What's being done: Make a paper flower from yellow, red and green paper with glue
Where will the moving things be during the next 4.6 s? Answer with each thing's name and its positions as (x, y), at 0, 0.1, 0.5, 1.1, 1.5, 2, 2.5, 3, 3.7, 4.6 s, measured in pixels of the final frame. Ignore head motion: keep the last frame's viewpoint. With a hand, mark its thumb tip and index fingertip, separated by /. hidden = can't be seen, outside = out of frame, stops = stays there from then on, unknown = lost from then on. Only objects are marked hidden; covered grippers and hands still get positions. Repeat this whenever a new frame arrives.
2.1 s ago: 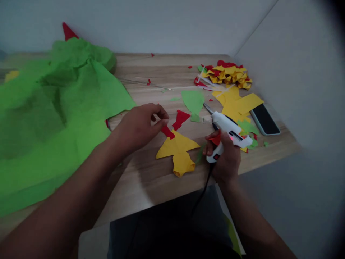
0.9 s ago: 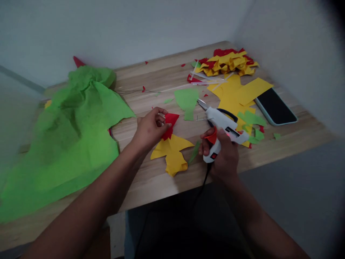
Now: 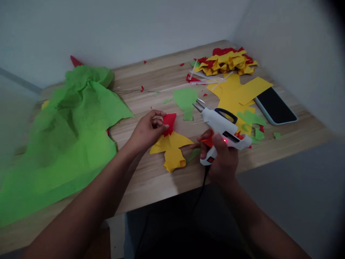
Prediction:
white hot glue gun: (221, 128) (218, 125) (204, 126) (208, 127) (207, 127) (207, 127) (208, 126) (189, 132) (186, 132) (190, 132)
wide red paper petal: (170, 122) (169, 123) (161, 117) (172, 121) stops
left hand: (169, 128)/(166, 117) (169, 128)/(167, 117) (163, 117)/(158, 109) (171, 130)/(169, 117) (163, 131)/(169, 129) (161, 142)/(169, 132) (161, 144)/(169, 133) (163, 149)/(171, 139) stops
right hand: (214, 131)/(205, 137) (210, 129)/(200, 136) (198, 127)/(192, 133) (201, 127)/(194, 134) (201, 127)/(195, 134) (201, 128)/(193, 134) (199, 129)/(194, 138) (181, 140)/(185, 138) (178, 139)/(184, 140) (181, 139)/(185, 140)

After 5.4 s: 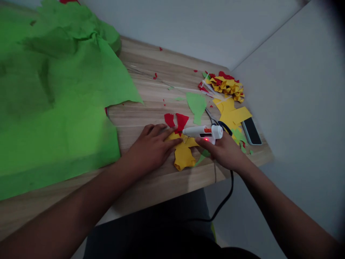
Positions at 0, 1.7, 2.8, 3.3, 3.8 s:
white hot glue gun: (204, 133) (226, 129) (220, 138) (227, 151) (228, 138)
yellow paper flower piece: (183, 151) (183, 151) (168, 155) (184, 145) (184, 145)
wide red paper petal: (182, 121) (182, 121) (146, 138) (196, 120) (196, 120)
narrow red paper petal: (169, 119) (169, 119) (138, 159) (188, 119) (188, 119)
left hand: (174, 148)/(181, 141) (174, 148)/(181, 141) (154, 108)/(150, 104) (191, 85)/(189, 84) (194, 101)/(192, 99)
right hand: (196, 139)/(195, 141) (215, 135)/(219, 142) (215, 141)/(198, 151) (223, 149)/(210, 155) (223, 139)/(211, 145)

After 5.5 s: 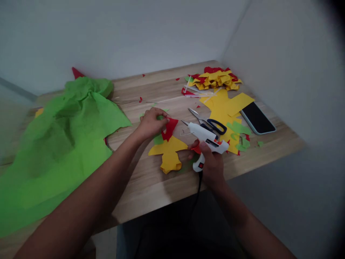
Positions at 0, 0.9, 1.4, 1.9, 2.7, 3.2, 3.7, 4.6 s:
white hot glue gun: (206, 138) (187, 138) (183, 137) (183, 137) (183, 135) (183, 136) (185, 136) hidden
right hand: (199, 141)/(191, 147) (181, 144)/(188, 149) (176, 143)/(184, 147) (176, 142)/(186, 147) (177, 140)/(184, 146) (177, 142)/(184, 146) (180, 142)/(193, 151) unknown

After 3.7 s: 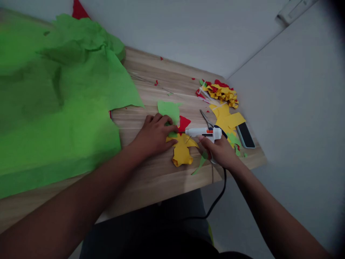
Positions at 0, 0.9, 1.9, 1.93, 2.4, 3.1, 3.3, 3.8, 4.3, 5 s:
white hot glue gun: (205, 133) hidden (216, 139) (221, 138) (252, 126) (217, 136) (219, 136) (218, 137) (218, 137) (223, 140)
green paper leaf cutout: (169, 112) (169, 112) (169, 112) (169, 112) (169, 112) (175, 110) stops
left hand: (175, 141)/(176, 132) (175, 140)/(175, 129) (175, 140)/(174, 130) (175, 140)/(174, 130) (169, 133)/(171, 132) (177, 119)/(176, 120) (179, 126)/(178, 126) (178, 127)/(178, 127) (172, 128)/(177, 128) (176, 133)/(179, 131)

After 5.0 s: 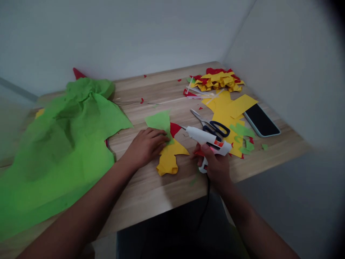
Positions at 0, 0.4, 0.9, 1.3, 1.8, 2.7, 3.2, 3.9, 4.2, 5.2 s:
white hot glue gun: (209, 142) (193, 143) (196, 142) (208, 141) (205, 141) (193, 144) (192, 144) (193, 144) stops
green paper leaf cutout: (161, 122) (161, 124) (170, 120) (168, 120) (157, 127) (165, 123) (167, 126) (160, 127) (162, 128) (162, 123)
left hand: (164, 144)/(169, 140) (154, 120)/(150, 117) (165, 113)/(165, 107) (169, 150)/(175, 139) (167, 158)/(171, 147) (157, 117)/(157, 110) (159, 124)/(159, 115) (154, 126)/(155, 114) (158, 133)/(159, 119) (168, 144)/(169, 137)
right hand: (200, 143)/(196, 152) (188, 141)/(180, 153) (192, 142)/(184, 152) (208, 142)/(195, 149) (204, 141)/(194, 149) (186, 145)/(182, 153) (185, 145)/(181, 153) (186, 145)/(183, 152) (187, 144)/(183, 151) (189, 144)/(184, 151)

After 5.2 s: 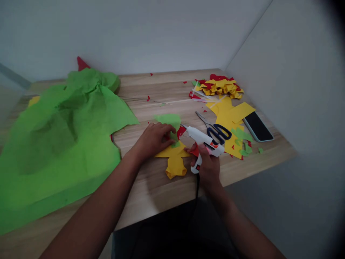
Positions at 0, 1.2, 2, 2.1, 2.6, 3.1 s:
white hot glue gun: (204, 142) (207, 145) (197, 150) (194, 154) hidden hidden
green paper leaf cutout: (169, 122) (165, 130) stops
large green paper sheet: (66, 135) (66, 135) (66, 135) (66, 135) (66, 135) (60, 147)
left hand: (174, 142)/(175, 135) (164, 143)/(157, 150) (196, 186)/(179, 170) (193, 194)/(175, 175) outside outside
right hand: (199, 143)/(192, 150) (208, 147)/(195, 151) (198, 176)/(185, 146) (195, 183)/(181, 149) unknown

